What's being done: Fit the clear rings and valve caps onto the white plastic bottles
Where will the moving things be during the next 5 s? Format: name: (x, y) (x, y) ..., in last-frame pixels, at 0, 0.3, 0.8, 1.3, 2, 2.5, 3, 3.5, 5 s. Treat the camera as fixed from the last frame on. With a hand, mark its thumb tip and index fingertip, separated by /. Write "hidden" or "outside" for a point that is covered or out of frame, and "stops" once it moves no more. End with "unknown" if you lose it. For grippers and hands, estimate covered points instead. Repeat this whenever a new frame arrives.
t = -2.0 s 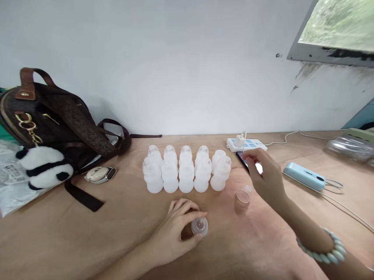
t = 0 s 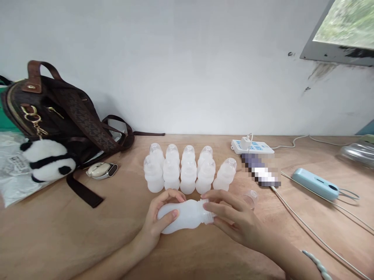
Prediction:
white plastic bottle: (182, 215) (185, 218) (186, 219) (188, 224) (197, 227) (197, 225) (190, 224) (185, 222) (203, 222)
clear ring with nipple: (208, 211) (212, 213) (212, 213) (211, 218) (216, 221) (216, 220) (213, 214) (208, 211) (219, 215)
clear dome cap: (250, 199) (250, 199) (250, 199) (250, 199) (250, 199) (250, 199) (242, 227) (221, 212) (229, 214)
left hand: (180, 211)/(182, 206) (186, 218)/(186, 211) (186, 221)/(189, 213) (187, 226)/(192, 218) (188, 237)/(196, 234) (190, 233)/(195, 231) (193, 230)/(192, 220) (192, 230)/(189, 217) (204, 251)/(206, 204)
right hand: (214, 213)/(202, 209) (204, 221)/(206, 210) (205, 219)/(211, 212) (206, 218)/(214, 225) (205, 208)/(221, 224) (219, 199)/(239, 219) (235, 232)/(238, 225) (209, 221)/(202, 205) (209, 235)/(214, 208)

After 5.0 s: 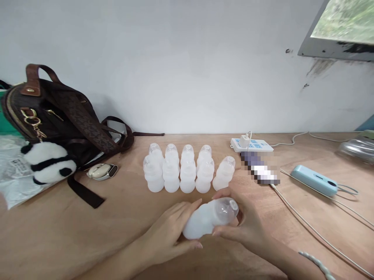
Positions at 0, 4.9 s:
white plastic bottle: (202, 220) (221, 162)
clear dome cap: (226, 211) (226, 153)
left hand: (204, 248)/(205, 203) (222, 238)/(237, 218)

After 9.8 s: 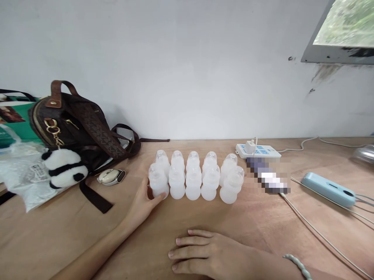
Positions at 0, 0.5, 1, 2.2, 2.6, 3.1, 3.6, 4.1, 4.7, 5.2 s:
white plastic bottle: (159, 184) (166, 212) (182, 233) (196, 251) (183, 236) (180, 224) (184, 226) (192, 227) (194, 225) (200, 230)
clear dome cap: (155, 171) (161, 200) (207, 228) (216, 253) (238, 236) (240, 220) (243, 210) (251, 210) stops
clear screw ring: (157, 177) (163, 205) (198, 230) (204, 251) (192, 233) (185, 212) (189, 216) (196, 216) (197, 215) (217, 224)
clear silicone nipple: hidden hidden (207, 229) hidden (203, 233) (187, 207) (191, 211) (198, 211) (198, 211) (225, 221)
left hand: (165, 189)/(159, 178) (167, 229)/(175, 212) (175, 245)/(175, 236) (200, 259)/(198, 232) (193, 243)/(189, 219) (186, 236)/(188, 206) (190, 244)/(191, 226) (198, 242)/(197, 222) (198, 241)/(197, 225) (201, 244)/(199, 225)
right hand: outside/(170, 275) (199, 263)/(201, 261) (199, 259)/(202, 228) (202, 267)/(214, 256) (232, 235)/(230, 240) (244, 229)/(237, 217) (241, 216)/(252, 221) (253, 200)/(250, 204) (229, 211)/(228, 219) (217, 226)/(213, 204)

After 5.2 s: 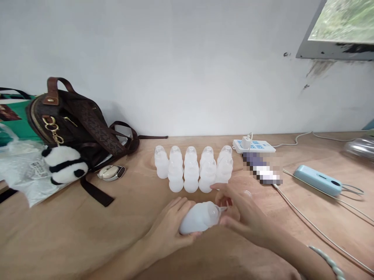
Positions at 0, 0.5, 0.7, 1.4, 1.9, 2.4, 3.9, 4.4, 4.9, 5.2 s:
white plastic bottle: (198, 219) (195, 217) (195, 218) (191, 214) (191, 219) (149, 195) (161, 180) stops
clear screw ring: (213, 213) (215, 213) (214, 213) (214, 211) (212, 212) (211, 214) (206, 219) (203, 220) stops
clear silicone nipple: (221, 210) (221, 210) (221, 210) (221, 210) (220, 209) hidden (214, 219) (211, 220) stops
left hand: (198, 231)/(196, 215) (196, 226)/(193, 209) (195, 226)/(193, 211) (191, 219)/(189, 204) (188, 227)/(190, 210) (144, 184)/(163, 193) (191, 208)/(189, 218) (210, 219)/(209, 227) (210, 223)/(210, 223) (212, 224)/(207, 228)
right hand: (213, 214)/(209, 195) (206, 200)/(212, 208) (206, 200)/(213, 211) (208, 219)/(207, 210) (208, 209)/(209, 207) (217, 219)/(208, 210) (211, 230)/(205, 216) (210, 229)/(205, 222) (212, 225)/(204, 221) (210, 231)/(205, 225)

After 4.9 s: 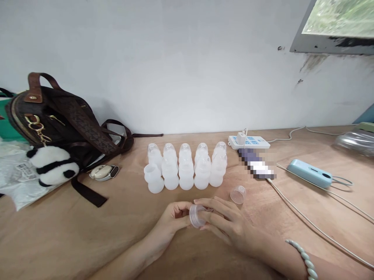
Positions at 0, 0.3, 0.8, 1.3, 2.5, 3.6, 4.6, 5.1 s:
clear screw ring: (196, 216) (196, 219) (198, 223) (202, 226) (204, 228) (213, 228) (218, 214) (218, 217)
clear silicone nipple: (202, 215) (202, 217) (203, 223) (207, 219) (196, 231) (182, 217) (180, 229) (180, 229)
capped white plastic bottle: (155, 156) (155, 156) (155, 156) (155, 156) (155, 156) (155, 156) (154, 154) (113, 159)
left hand: (203, 219)/(204, 219) (205, 220)/(200, 224) (206, 222)/(199, 227) (207, 226)/(207, 231) (196, 226)/(189, 229) (181, 209)/(190, 216) (159, 153)/(153, 142) (135, 156)/(133, 143)
right hand: (205, 221)/(197, 217) (203, 227)/(198, 222) (200, 233)/(193, 215) (203, 251)/(197, 218) (200, 247)/(202, 230) (211, 245)/(194, 216) (211, 213)/(205, 210) (214, 205)/(209, 206)

